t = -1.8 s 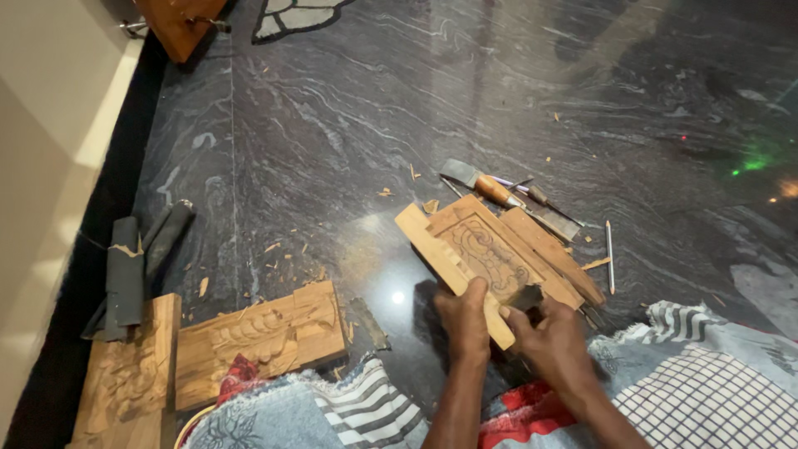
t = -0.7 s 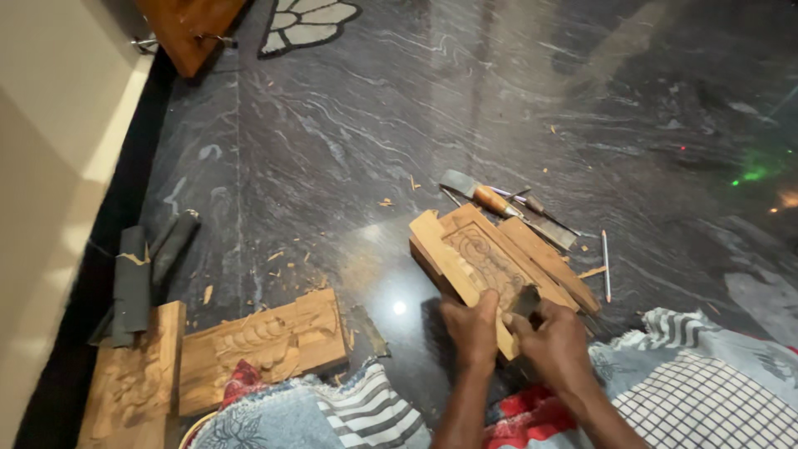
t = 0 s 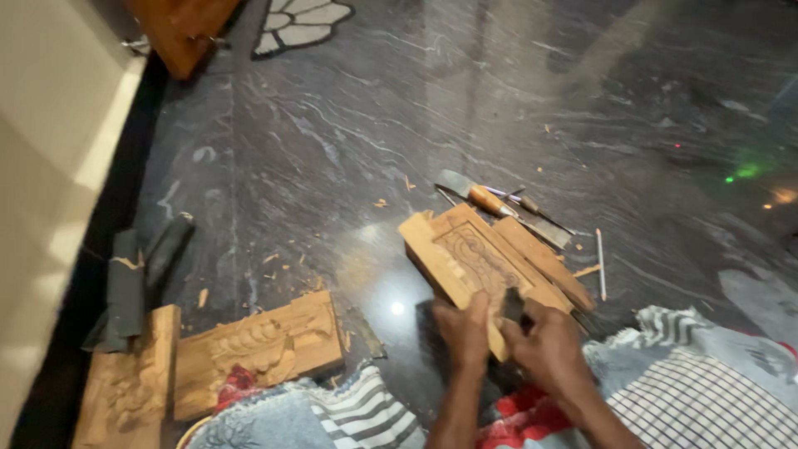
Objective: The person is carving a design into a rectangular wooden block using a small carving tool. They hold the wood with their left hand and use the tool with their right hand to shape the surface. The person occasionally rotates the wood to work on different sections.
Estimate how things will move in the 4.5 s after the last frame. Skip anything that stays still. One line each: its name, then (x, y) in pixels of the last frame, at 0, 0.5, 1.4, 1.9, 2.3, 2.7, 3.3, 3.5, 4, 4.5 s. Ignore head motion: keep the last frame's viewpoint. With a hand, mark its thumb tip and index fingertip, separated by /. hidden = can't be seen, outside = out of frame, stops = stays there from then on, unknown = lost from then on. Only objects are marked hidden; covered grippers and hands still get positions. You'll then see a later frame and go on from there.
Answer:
light carved wooden block: (453, 282) (450, 282) (447, 280) (439, 277) (436, 278) (433, 276) (436, 275) (438, 277) (441, 275) (435, 277)
small dark folded sandpaper piece: (512, 304) (506, 309) (526, 295) (512, 300) (518, 303) (507, 295) (510, 300) (511, 304) (514, 306) (559, 280)
left hand: (481, 289)/(466, 273) (482, 290)/(466, 275) (465, 286)/(455, 271) (459, 284)/(453, 274) (459, 286)/(456, 277) (457, 286)/(458, 278) (460, 285)/(457, 272) (461, 283)/(459, 277) (459, 282)/(446, 277) (453, 289)/(446, 274)
right hand: (498, 320)/(506, 318) (493, 321)/(503, 316) (499, 310)/(506, 321) (484, 309)/(495, 330) (492, 306)/(495, 319) (485, 299)/(484, 310) (490, 306)/(489, 319) (486, 307)/(489, 319) (484, 307)/(485, 323) (538, 274)/(536, 284)

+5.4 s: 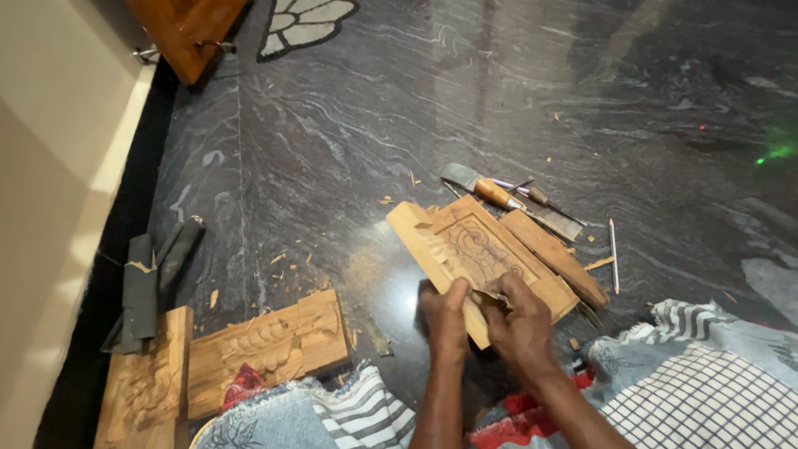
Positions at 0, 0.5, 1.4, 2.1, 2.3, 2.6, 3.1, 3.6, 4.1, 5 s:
light carved wooden block: (439, 271) (449, 277) (455, 275) (454, 273) (465, 276) (454, 274) (458, 273) (444, 273) stops
small dark folded sandpaper piece: (490, 297) (523, 291) (525, 288) (511, 281) (531, 286) (530, 292) (524, 283) (507, 285) (514, 287) (514, 291)
left hand: (467, 281)/(464, 270) (469, 283)/(464, 277) (479, 284)/(459, 264) (490, 284)/(475, 269) (488, 285)/(466, 258) (478, 282)/(466, 263) (479, 285)/(467, 270) (475, 283)/(461, 263) stops
right hand: (486, 297)/(495, 296) (492, 297)/(500, 312) (502, 297)/(505, 302) (503, 286)/(515, 284) (511, 294)/(518, 304) (506, 305)/(509, 312) (499, 291)/(502, 306) (495, 297)/(499, 298) (496, 297)/(500, 316) (492, 302)/(499, 319)

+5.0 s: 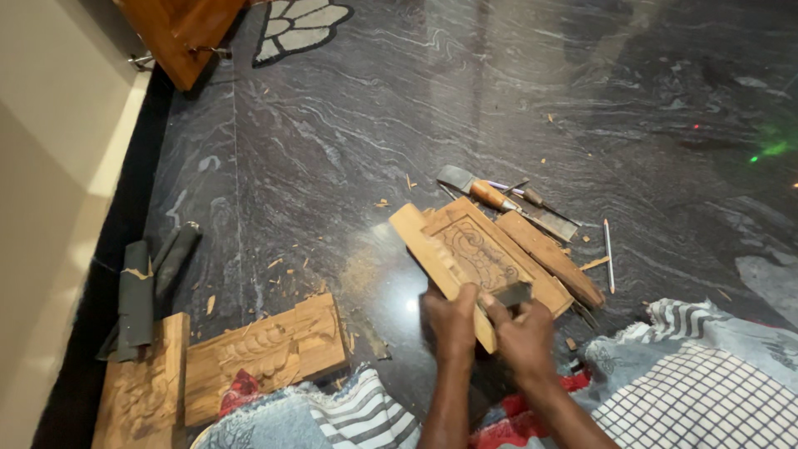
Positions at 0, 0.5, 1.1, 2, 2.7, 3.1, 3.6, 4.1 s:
light carved wooden block: (444, 274) (454, 271) (473, 263) (468, 286) stops
small dark folded sandpaper piece: (511, 294) (562, 275) (596, 266) (509, 294) (502, 299) (502, 308) (502, 306) (497, 293)
left hand: (469, 288)/(465, 277) (445, 286)/(470, 257) (460, 294)/(495, 245) (467, 292)/(484, 283) (472, 294)/(486, 288) (469, 293)/(487, 284) (471, 297)/(486, 288) (471, 291)/(483, 290)
right hand: (490, 306)/(497, 323) (557, 268)/(551, 274) (571, 258)/(569, 264) (489, 313)/(498, 319) (489, 314)/(498, 308) (481, 317)/(487, 309) (482, 314)/(489, 303) (484, 307)/(493, 305)

